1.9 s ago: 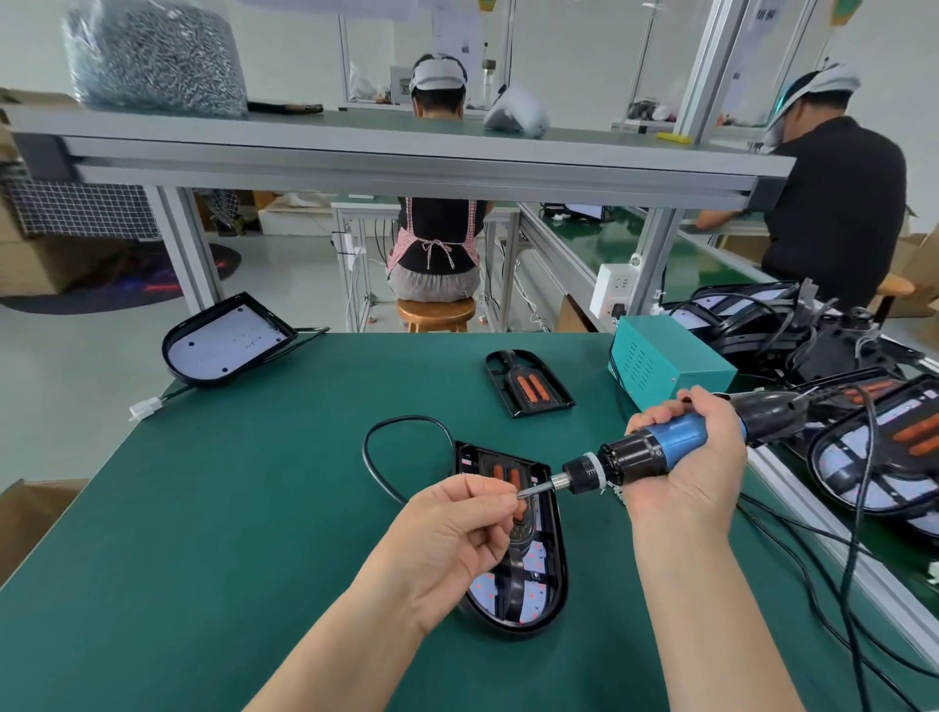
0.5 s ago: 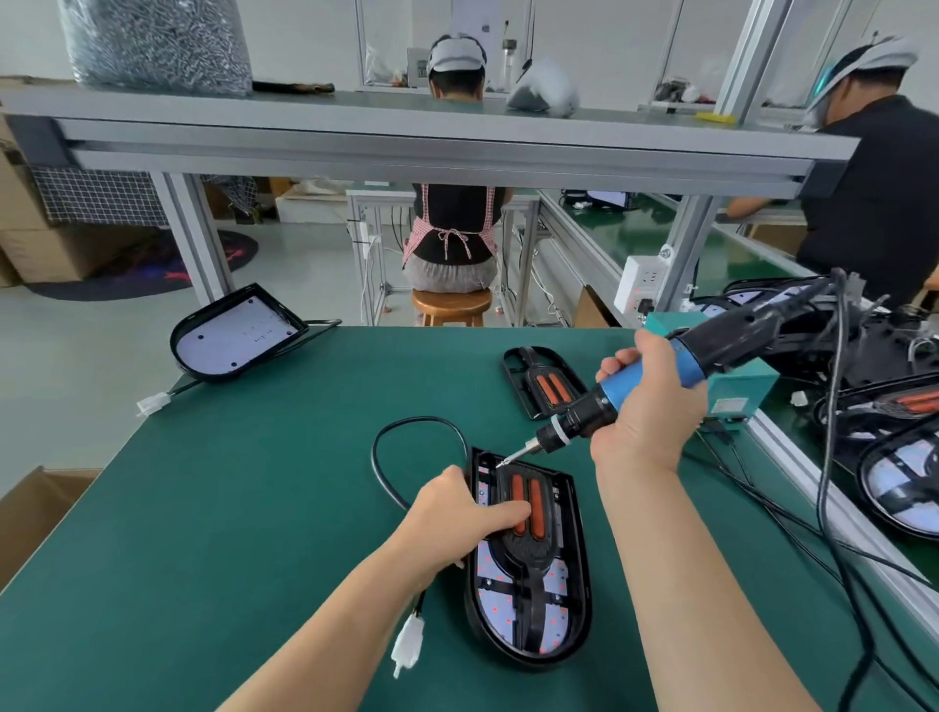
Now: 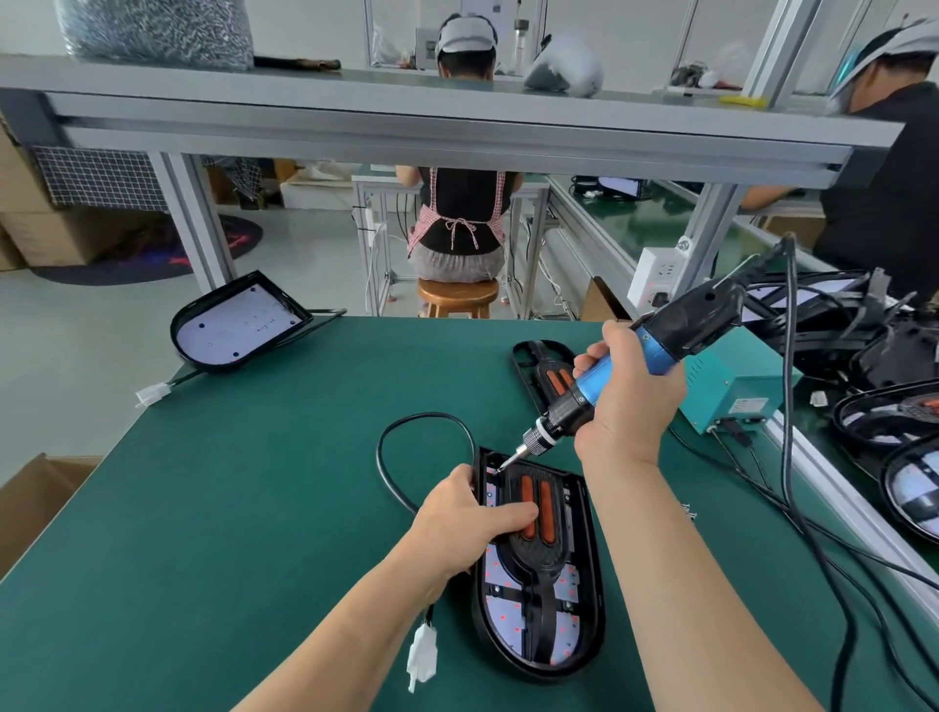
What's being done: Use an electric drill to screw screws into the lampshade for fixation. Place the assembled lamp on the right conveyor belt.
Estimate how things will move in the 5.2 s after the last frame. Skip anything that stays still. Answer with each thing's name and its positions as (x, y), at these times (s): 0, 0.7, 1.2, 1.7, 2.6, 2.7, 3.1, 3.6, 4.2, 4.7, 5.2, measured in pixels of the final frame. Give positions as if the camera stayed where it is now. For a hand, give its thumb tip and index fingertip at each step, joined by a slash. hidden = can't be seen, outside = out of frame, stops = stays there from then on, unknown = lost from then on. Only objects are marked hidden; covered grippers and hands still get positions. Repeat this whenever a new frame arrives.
blue and black electric screwdriver: (613, 373) (606, 374) (581, 356) (566, 352) (738, 413) (767, 455) (789, 534) (761, 524) (778, 543) (792, 563) (792, 563)
assembled black lamp with orange strips: (537, 562) (538, 563) (537, 564) (536, 565) (536, 563) (536, 564) (533, 563) (530, 558) (544, 508) (553, 490) (635, 496)
left hand: (537, 510)/(504, 489) (538, 509)/(505, 488) (541, 508)/(490, 476) (535, 513)/(504, 492) (543, 518)/(495, 492) (538, 524)/(481, 490) (540, 542)/(473, 507) (541, 545)/(487, 503) (550, 492)/(503, 454) (554, 478)/(500, 417) (612, 464)/(600, 421)
right hand: (601, 328)/(615, 338) (591, 329)/(607, 334) (549, 325)/(562, 328) (521, 333)/(533, 343) (718, 350)/(731, 365) (765, 392)/(770, 412) (778, 483)/(795, 508) (736, 491)/(810, 516) (747, 501)/(804, 488) (711, 474)/(671, 447) (642, 506)/(615, 458)

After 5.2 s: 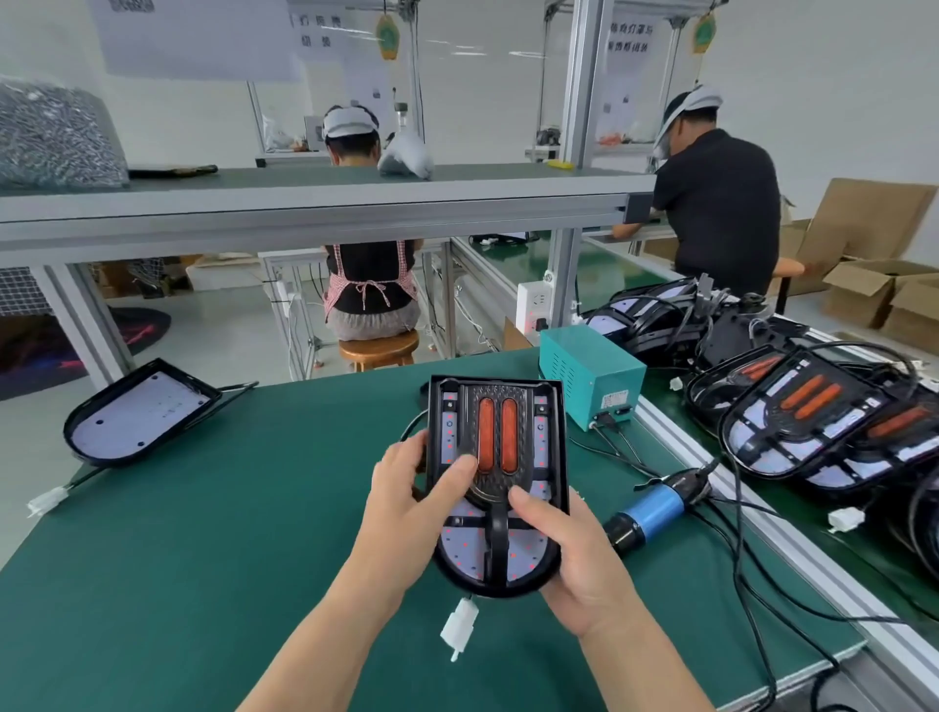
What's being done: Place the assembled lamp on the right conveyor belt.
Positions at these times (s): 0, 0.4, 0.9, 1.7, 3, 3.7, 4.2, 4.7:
assembled black lamp with orange strips: (496, 482) (692, 399) (937, 399) outside (909, 459) (912, 457) (715, 400) (715, 400)
left hand: (468, 458)/(461, 427) (431, 488)/(435, 487) (429, 520)/(431, 522) (427, 524)/(428, 526) (428, 528)/(432, 530) (427, 529)/(431, 531) (418, 525)/(421, 527) (346, 504)/(348, 505)
right hand: (506, 490)/(490, 458) (684, 417)/(675, 382) (911, 413)/(924, 392) (934, 466)/outside (890, 476)/outside (915, 468)/outside (734, 440)/(783, 404) (403, 516)/(417, 452)

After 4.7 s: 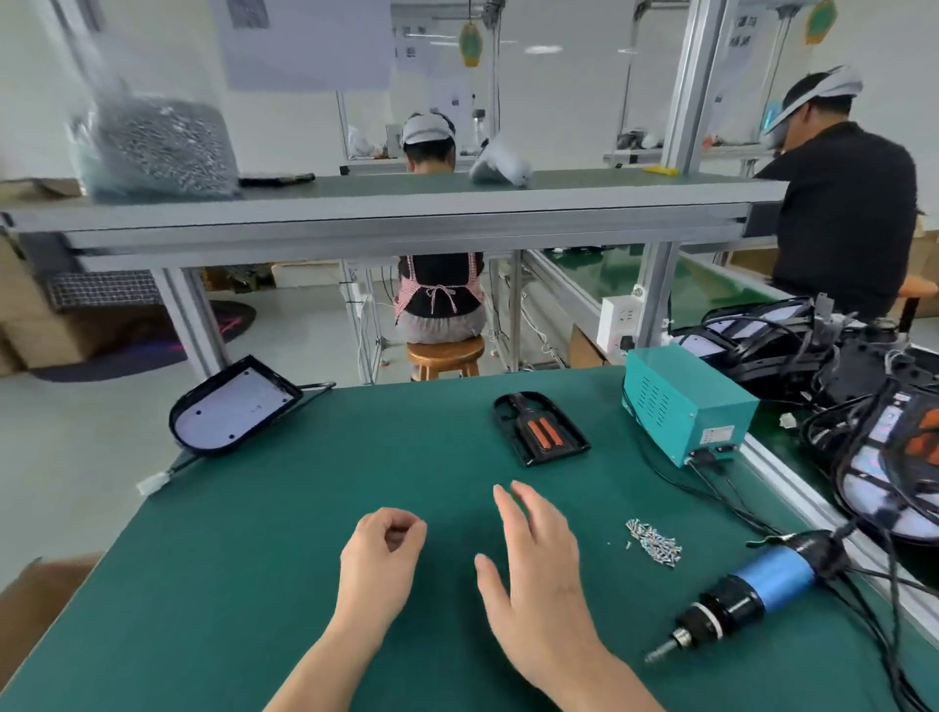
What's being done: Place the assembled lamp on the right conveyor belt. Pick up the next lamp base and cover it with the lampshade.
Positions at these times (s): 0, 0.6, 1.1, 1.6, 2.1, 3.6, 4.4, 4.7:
lamp base with white LED board and cable: (233, 407) (233, 407) (236, 405) (260, 421) (343, 468) (466, 537) (463, 529) (466, 529)
black lampshade with orange strips: (540, 427) (540, 427) (540, 427) (540, 427) (540, 427) (496, 522) (468, 511) (468, 515)
left hand: (418, 522)/(421, 524) (263, 439)/(235, 421) (237, 451)/(214, 440) (223, 493)/(242, 468) (327, 536)/(335, 514) (436, 466)/(444, 508) (425, 479)/(421, 487) (421, 483)/(417, 483)
right hand: (479, 546)/(497, 478) (457, 622)/(459, 570) (460, 616)/(459, 572) (441, 575)/(443, 527) (512, 478)/(514, 430) (549, 487)/(547, 498) (502, 502)/(498, 475) (503, 506)/(497, 478)

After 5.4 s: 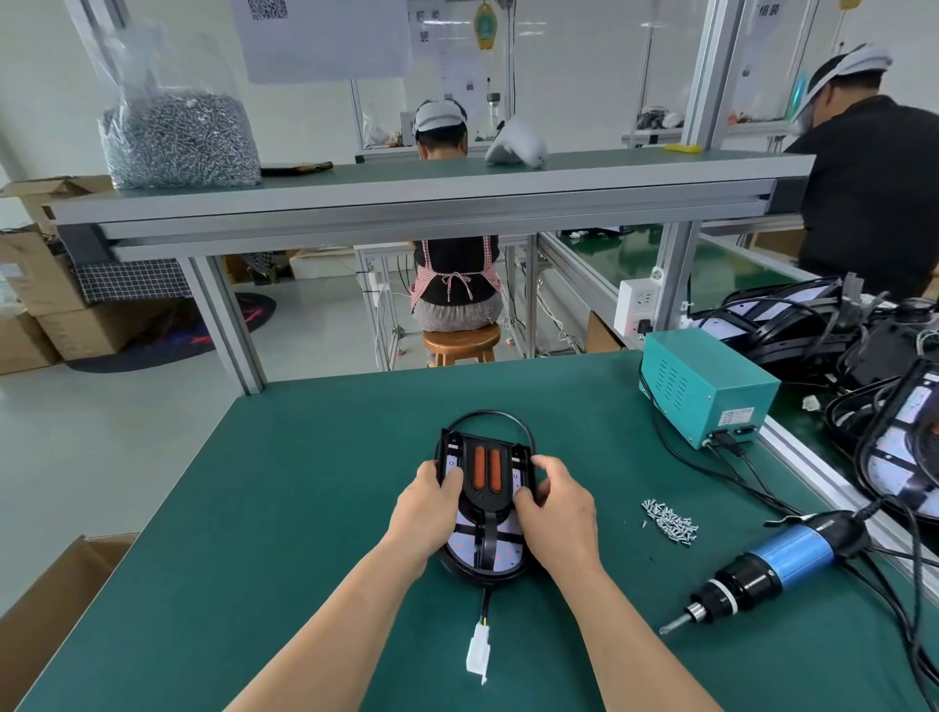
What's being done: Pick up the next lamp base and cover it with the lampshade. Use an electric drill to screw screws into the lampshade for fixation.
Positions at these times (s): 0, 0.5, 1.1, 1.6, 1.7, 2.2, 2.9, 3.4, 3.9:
blue and black electric screwdriver: (788, 556) (788, 556) (788, 556) (780, 544) (783, 542) (892, 561) (834, 527) (838, 522) (836, 468)
lamp base with white LED board and cable: (486, 509) (493, 531) (517, 579) (529, 561) (530, 562) (535, 557) stops
black lampshade with orange strips: (486, 499) (493, 520) (517, 566) (528, 550) (530, 551) (535, 547) (537, 536) stops
left hand: (456, 463)/(452, 475) (482, 491)/(463, 502) (497, 531)/(479, 546) (513, 519)/(496, 528) (514, 518)/(497, 527) (516, 512)/(497, 524) (644, 514)/(632, 512) (615, 514)/(631, 509) (601, 550)/(618, 548)
right hand: (522, 485)/(526, 457) (529, 500)/(531, 470) (604, 519)/(625, 482) (746, 529)/(826, 536) (751, 532)/(832, 539) (876, 529)/(858, 520) (832, 479)/(794, 480) (838, 471)/(800, 466) (789, 411)/(791, 408)

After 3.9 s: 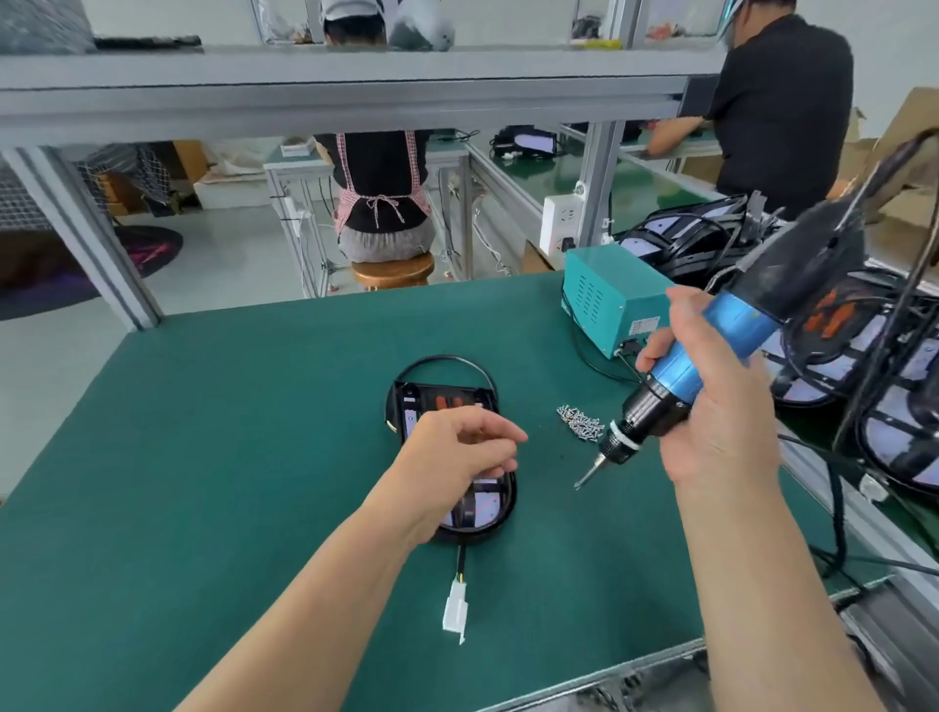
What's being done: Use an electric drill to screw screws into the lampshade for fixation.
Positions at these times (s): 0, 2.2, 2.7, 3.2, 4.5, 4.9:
blue and black electric screwdriver: (707, 349) hidden hidden (680, 373) (597, 297) (593, 303)
small silver screw: (521, 440) (482, 465) (492, 460) (499, 457) (504, 400) (503, 404)
left hand: (509, 450)/(523, 445) (486, 472)/(475, 462) (468, 487)/(450, 440) (391, 566)/(405, 554) (473, 420)/(466, 369) (473, 421)/(470, 368)

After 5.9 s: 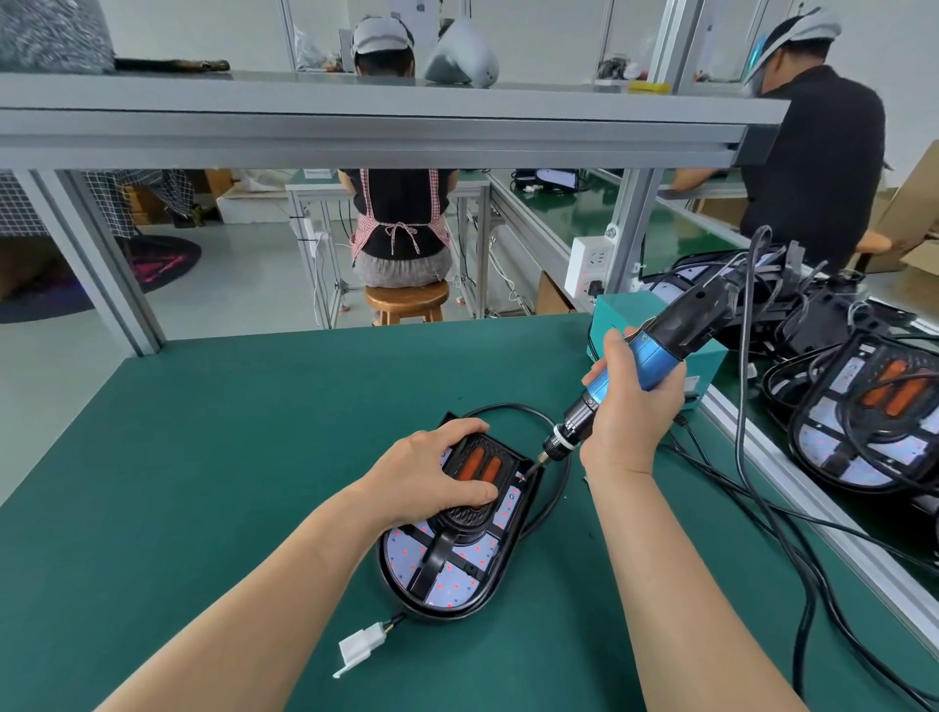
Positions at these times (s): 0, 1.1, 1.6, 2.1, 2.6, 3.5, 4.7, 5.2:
blue and black electric screwdriver: (631, 370) (606, 359) (603, 361) (620, 376) (736, 404) (777, 486) (796, 481) (765, 475)
small silver screw: hidden hidden hidden hidden hidden hidden (577, 538) (539, 553)
left hand: (493, 490)/(490, 426) (494, 487)/(491, 424) (493, 488)/(490, 426) (494, 490)/(495, 427) (503, 487)/(497, 416) (633, 499)/(635, 500) (582, 544)/(585, 542) (544, 576)/(541, 559)
right hand: (612, 334)/(629, 340) (567, 339)/(591, 326) (564, 347)/(584, 341) (586, 352)/(606, 346) (729, 360)/(739, 366) (786, 444)/(774, 444) (791, 422)/(793, 432) (759, 408)/(766, 421)

